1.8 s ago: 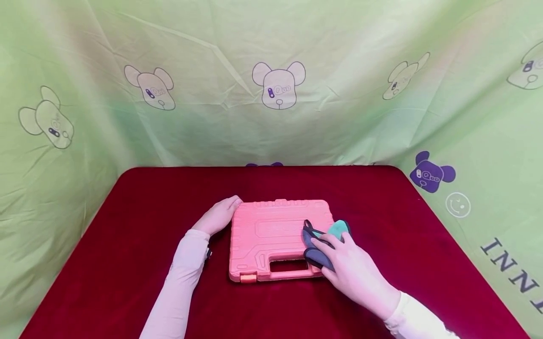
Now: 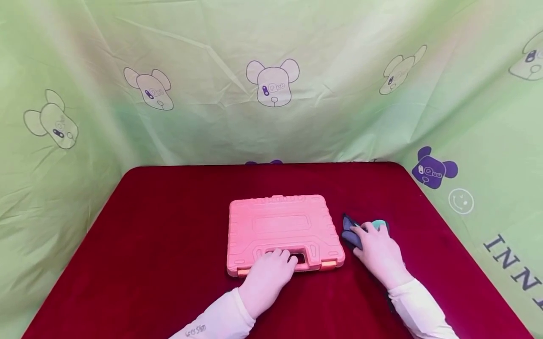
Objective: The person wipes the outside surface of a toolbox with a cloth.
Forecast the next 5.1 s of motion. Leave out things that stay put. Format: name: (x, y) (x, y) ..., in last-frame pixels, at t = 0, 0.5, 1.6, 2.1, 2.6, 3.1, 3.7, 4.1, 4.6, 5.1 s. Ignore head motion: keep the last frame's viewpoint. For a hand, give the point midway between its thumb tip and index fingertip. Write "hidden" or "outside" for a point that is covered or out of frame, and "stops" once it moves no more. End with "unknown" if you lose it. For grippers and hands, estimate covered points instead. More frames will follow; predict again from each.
pink and black plastic toolbox: (282, 233) (281, 226) (279, 195) (283, 216) (280, 221) stops
left hand: (294, 270) (287, 256) (279, 170) (284, 182) (287, 183) (285, 183) (282, 191) (256, 184) (246, 185) (247, 185)
right hand: (361, 240) (359, 240) (360, 239) (359, 239) (359, 239) (360, 239) (360, 241) (359, 240) (366, 240) (366, 250)

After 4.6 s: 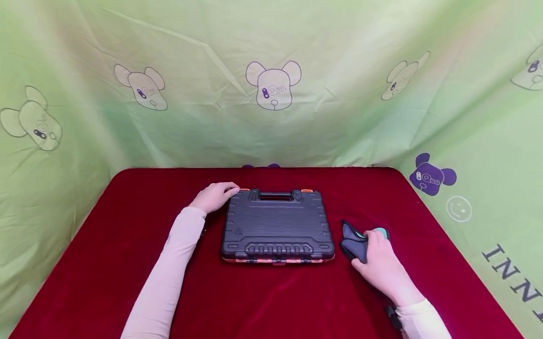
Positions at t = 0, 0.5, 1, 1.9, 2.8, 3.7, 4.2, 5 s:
gray and green cloth: (362, 244) (363, 248) (365, 216) (308, 218) (302, 216) (281, 210) (266, 209) (247, 219)
right hand: (367, 248) (367, 259) (372, 220) (306, 227) (296, 226) (277, 223) (262, 222) (243, 236)

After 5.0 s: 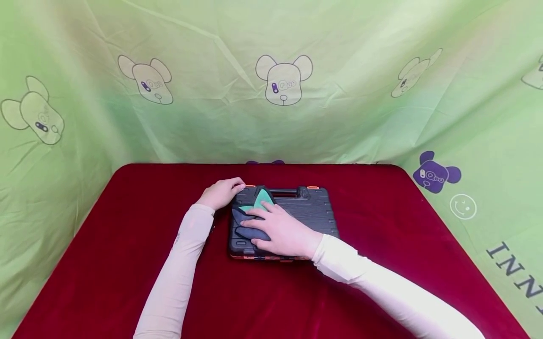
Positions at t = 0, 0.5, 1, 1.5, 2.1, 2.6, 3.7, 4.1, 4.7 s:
gray and green cloth: (255, 217) (256, 218) (272, 220) (290, 224) (312, 229) (314, 223) (316, 197) (315, 199) (308, 204)
right hand: (251, 233) (254, 235) (270, 237) (289, 240) (311, 243) (314, 235) (314, 203) (313, 208) (306, 214)

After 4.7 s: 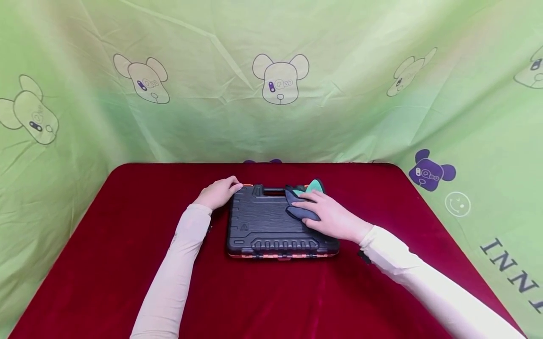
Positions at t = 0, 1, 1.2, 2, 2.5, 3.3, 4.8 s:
gray and green cloth: (305, 202) (275, 200) (269, 198) (256, 192) (255, 199) (251, 218) (307, 220)
right hand: (303, 213) (269, 210) (262, 206) (246, 199) (246, 209) (245, 232) (303, 230)

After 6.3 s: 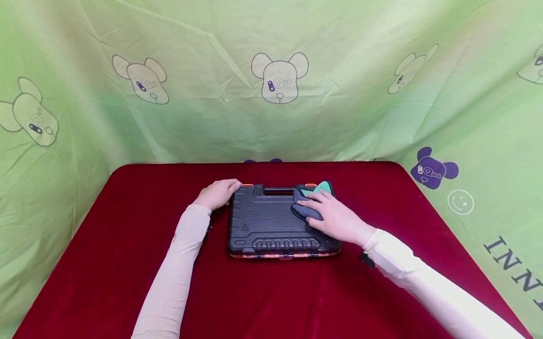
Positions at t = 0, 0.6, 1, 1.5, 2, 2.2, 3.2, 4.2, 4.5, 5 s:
gray and green cloth: (313, 202) (318, 217) (320, 225) (311, 226) (294, 226) (286, 226) (255, 224) (252, 205) (253, 205) (266, 207)
right hand: (308, 211) (316, 227) (321, 239) (315, 244) (297, 245) (289, 244) (254, 241) (249, 218) (250, 219) (264, 220)

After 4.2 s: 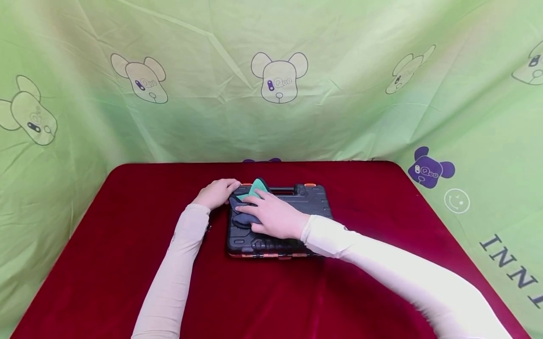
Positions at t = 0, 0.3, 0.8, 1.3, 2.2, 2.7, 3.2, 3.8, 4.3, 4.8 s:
gray and green cloth: (252, 204) (252, 204) (266, 206) (286, 205) (310, 206) (311, 212) (307, 217) (284, 217) (266, 217) (260, 212)
right hand: (249, 217) (250, 218) (264, 220) (285, 218) (308, 217) (311, 226) (309, 235) (286, 235) (267, 234) (258, 227)

